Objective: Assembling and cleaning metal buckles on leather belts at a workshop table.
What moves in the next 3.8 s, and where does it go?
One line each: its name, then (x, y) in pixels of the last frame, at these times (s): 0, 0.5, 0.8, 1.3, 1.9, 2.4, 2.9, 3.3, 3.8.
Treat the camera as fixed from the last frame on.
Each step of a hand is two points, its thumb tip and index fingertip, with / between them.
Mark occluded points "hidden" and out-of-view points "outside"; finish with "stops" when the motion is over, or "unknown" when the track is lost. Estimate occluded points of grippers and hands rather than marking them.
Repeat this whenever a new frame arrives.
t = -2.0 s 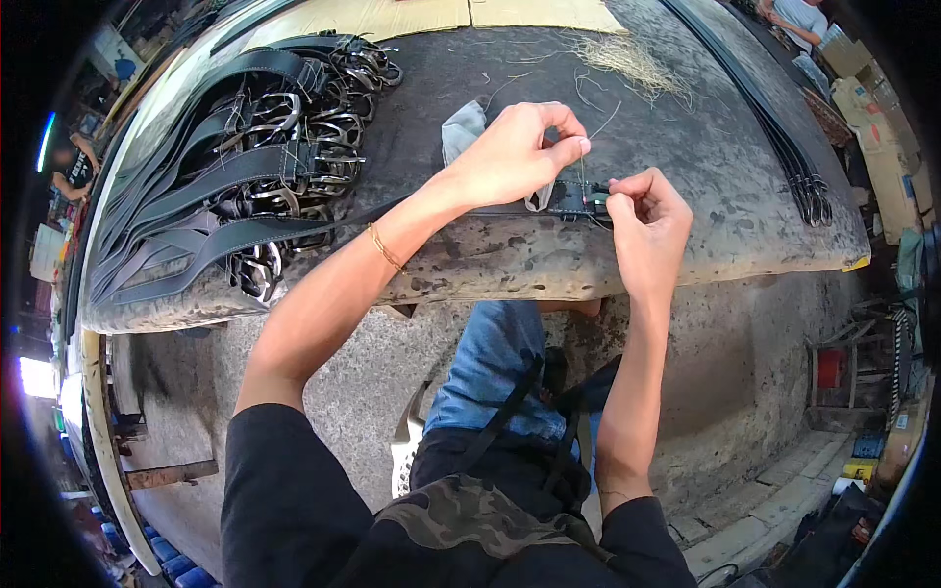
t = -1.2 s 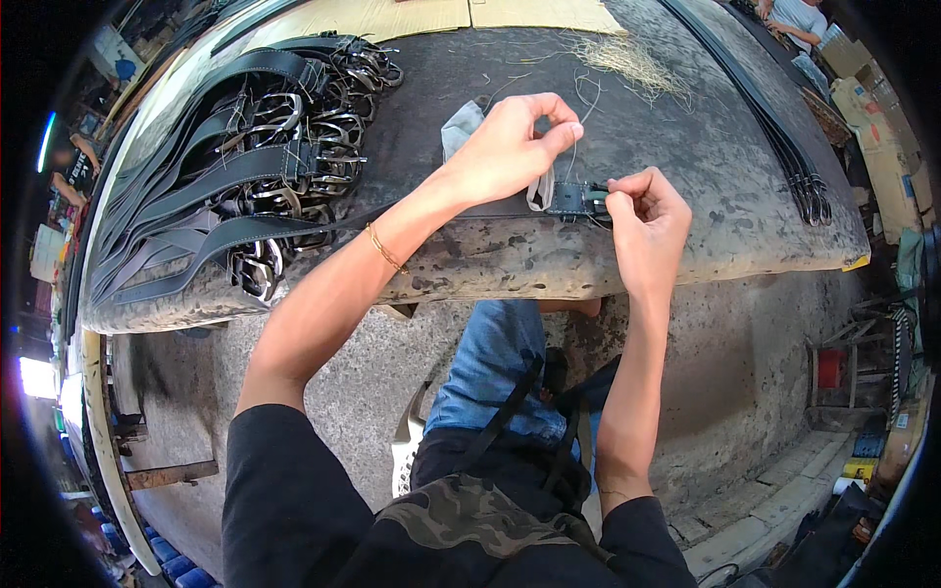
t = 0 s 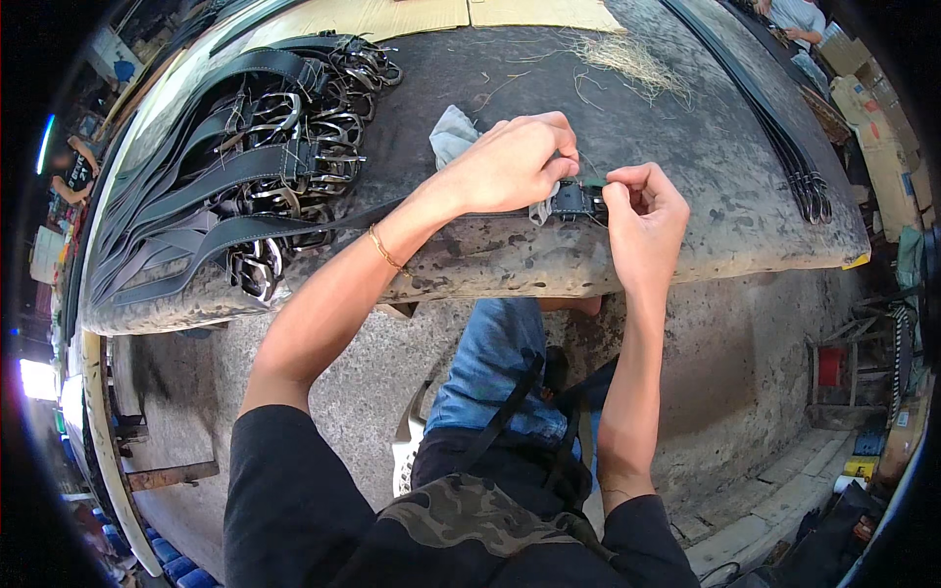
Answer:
small green incense stick: (595, 184) (597, 183) (598, 183) (607, 172) (685, 175) (602, 205) (597, 205) (599, 204) (621, 175)
left hand: (569, 167)/(560, 163) (569, 166)/(560, 161) (567, 166)/(558, 161) (554, 135)/(554, 129) (579, 213)/(585, 203) (569, 187)/(571, 184) (571, 187)/(571, 182) (572, 186)/(571, 181) (549, 114)/(547, 107)

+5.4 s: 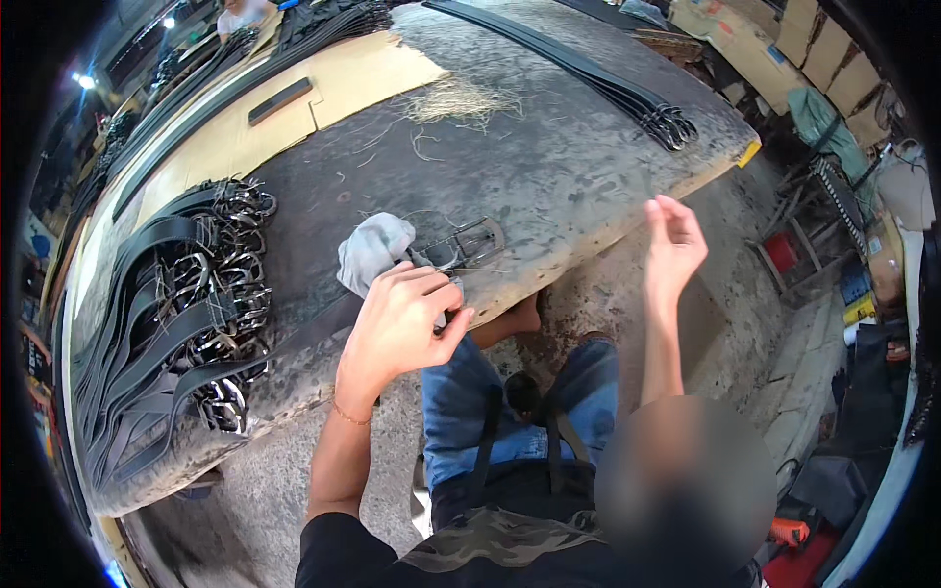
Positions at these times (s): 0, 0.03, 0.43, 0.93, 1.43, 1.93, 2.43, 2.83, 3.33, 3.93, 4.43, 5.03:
black leather belt with metal buckle: (321, 326) (321, 326) (321, 326) (321, 326) (321, 326) (323, 330) (314, 362) (288, 410) (303, 413) (292, 420) (293, 422) (291, 433)
grey cloth rag: (373, 250) (373, 250) (373, 250) (373, 250) (372, 259) (441, 260) (500, 392) hidden hidden hidden hidden hidden
small green incense stick: (651, 197) (668, 195) (660, 199) (654, 205) (626, 295) (640, 304) (665, 309) (651, 308) (689, 277) (672, 178) (670, 175) hidden
left hand: (463, 312)/(445, 314) (463, 312)/(444, 314) (461, 300)/(442, 305) (458, 292)/(442, 290) (398, 294)/(407, 280) (491, 305)/(514, 286) (512, 389)/(512, 372) (439, 381)/(421, 389) (394, 388)/(387, 386) (412, 399)/(406, 397) (414, 395)/(413, 395) (413, 407)/(411, 405)
right hand: (638, 204)/(641, 197) (659, 205)/(662, 200) (670, 199)/(671, 194) (665, 199)/(678, 205) (634, 302)/(637, 300) (650, 316)/(645, 307) (672, 319)/(668, 310) (662, 317)/(657, 311) (700, 274)/(700, 265) (672, 164)/(666, 163) (673, 159)/(665, 162) (649, 162)/(647, 156)

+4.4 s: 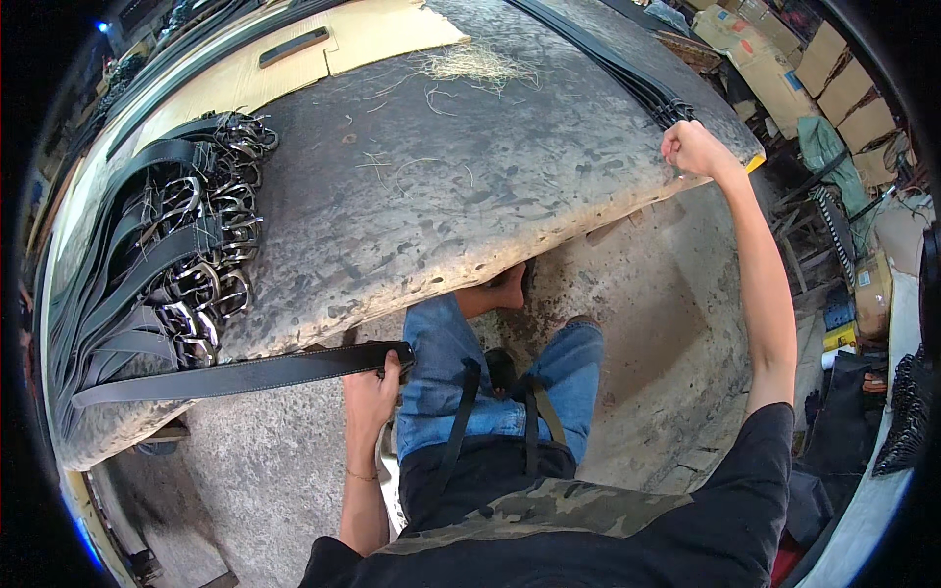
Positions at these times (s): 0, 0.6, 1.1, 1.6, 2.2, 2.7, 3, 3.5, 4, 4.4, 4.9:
black leather belt with metal buckle: (265, 373) (262, 384) (377, 389) (381, 384) (372, 362) (376, 355) (381, 377) (380, 374) (378, 386) (383, 410) (308, 436)
grey cloth rag: hidden hidden (450, 433) (452, 427) (504, 417) (503, 414) (510, 421) (511, 421) (513, 422) (516, 430) (440, 441)
left hand: (393, 355)/(391, 355) (392, 367)/(389, 366) (407, 395)/(432, 393) (407, 389)/(425, 389) (498, 384)/(500, 380) (495, 390)/(497, 380) (496, 393)/(495, 367) (506, 387)/(494, 367) (514, 400)/(503, 366) (518, 402)/(507, 373) (422, 414)/(408, 365)
right hand: (679, 152)/(670, 154) (657, 149)/(655, 144) (569, 371)/(534, 339) (560, 379)/(553, 346) (531, 376)/(531, 349) (533, 377)/(536, 358) (546, 385)/(548, 377) (546, 384)/(540, 369) (550, 380)/(543, 362) (552, 377)/(552, 358) (541, 388)/(534, 368)

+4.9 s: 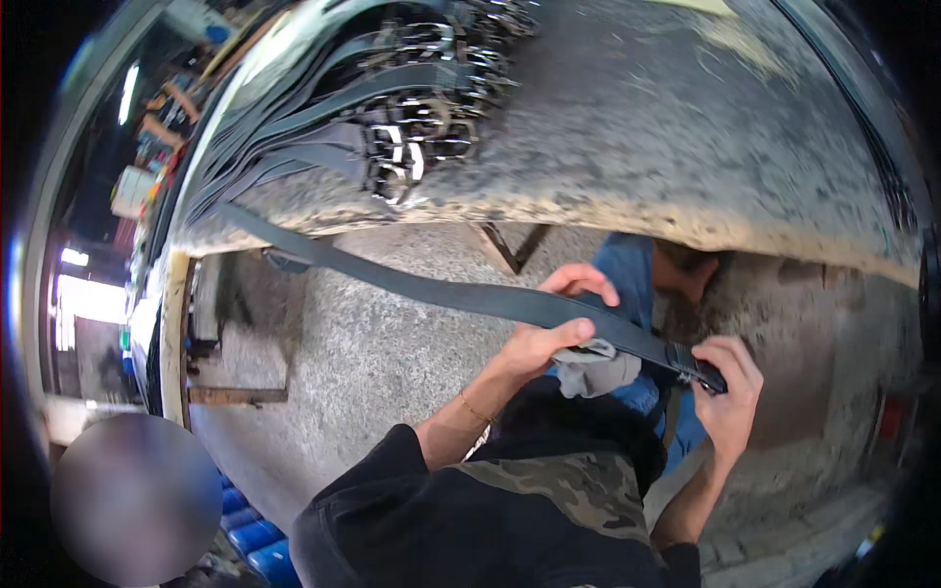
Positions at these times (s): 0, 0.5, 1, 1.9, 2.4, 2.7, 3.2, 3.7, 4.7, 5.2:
black leather belt with metal buckle: (470, 298) (424, 331) (637, 337) hidden (860, 77) (850, 67) (847, 75) (854, 78) (831, 56) (825, 58)
grey cloth rag: (595, 369) (334, 260) (228, 213) hidden hidden hidden outside outside outside (775, 15)
stack of black leather belts: (853, 103) (853, 103) (853, 103) (853, 103) (853, 103) (853, 103) (853, 103) hidden hidden (833, 43)
left hand: (593, 335)/(601, 285) (248, 311)/(276, 251) (129, 227)/(153, 192) unknown
right hand: (697, 378)/(705, 354) (732, 448)/(742, 428) (815, 486)/(820, 469) unknown

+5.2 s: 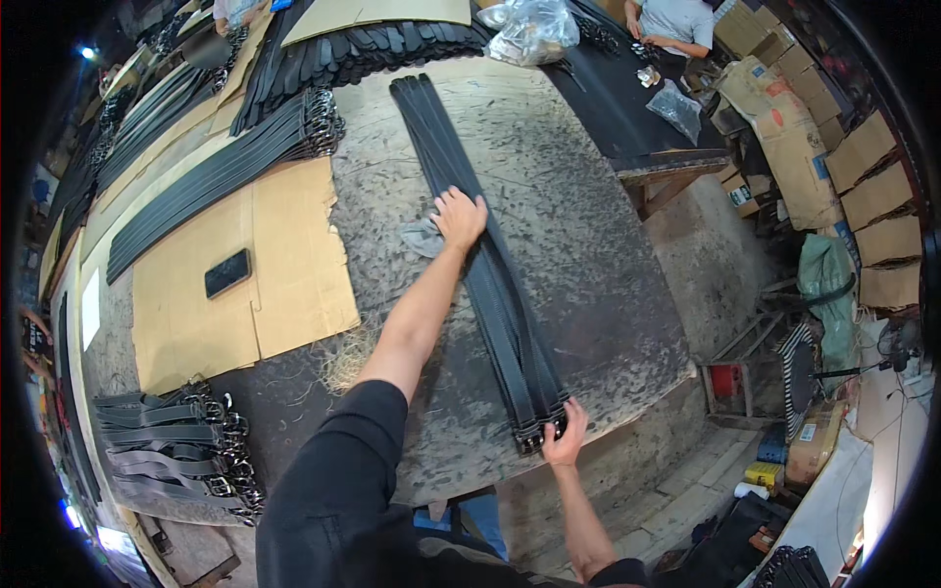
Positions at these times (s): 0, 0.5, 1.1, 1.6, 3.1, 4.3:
black leather belt with metal buckle: (490, 250) (502, 267) hidden hidden hidden hidden
grey cloth rag: (422, 235) (404, 194) stops
stack of black leather belts: (482, 262) (492, 273) (477, 275) (488, 282) (488, 279) (483, 263)
left hand: (476, 201)/(452, 193) (464, 174)/(444, 163) (462, 170)/(449, 152) (435, 275)/(434, 262) (532, 408)/(494, 391) (519, 386)/(488, 391)
right hand: (548, 422)/(567, 403) (545, 428)/(566, 409) (537, 427)/(558, 408) (552, 418)/(567, 401) (544, 382)/(555, 356) (522, 384)/(535, 376)

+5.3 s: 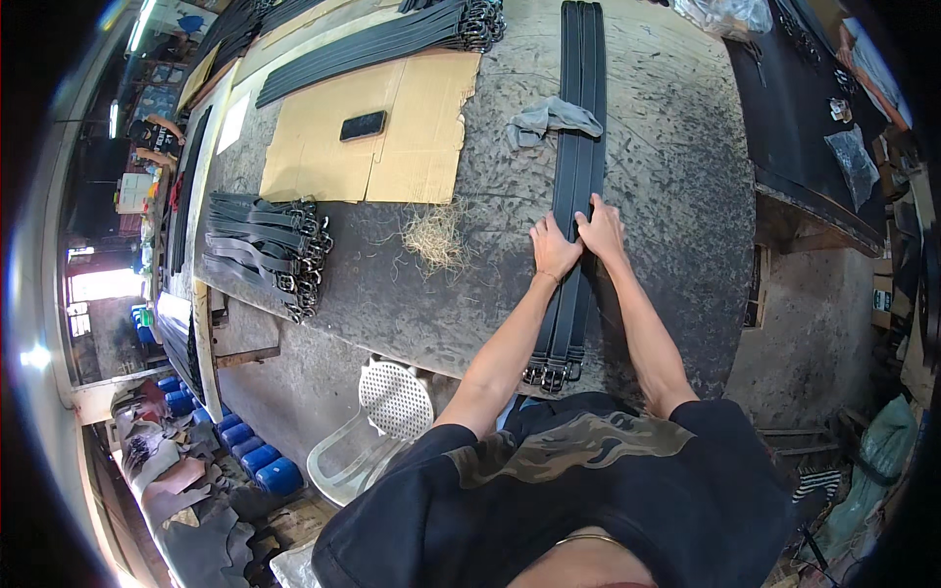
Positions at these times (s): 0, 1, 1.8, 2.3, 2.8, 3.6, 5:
stack of black leather belts: (579, 184) (581, 166) (581, 163) (585, 167) (579, 233) (580, 218) (556, 262)
left hand: (584, 236)/(550, 212) (590, 236)/(559, 195) (592, 231)/(561, 198) (589, 224)/(556, 191) (552, 352)/(532, 327) (559, 342)/(540, 322) (512, 478)/(514, 475)
right hand: (580, 214)/(600, 193) (574, 86)/(598, 69) (570, 88)/(605, 69) (627, 182)/(641, 179) (591, 348)/(597, 337) (558, 346)/(577, 322) (498, 356)/(499, 353)

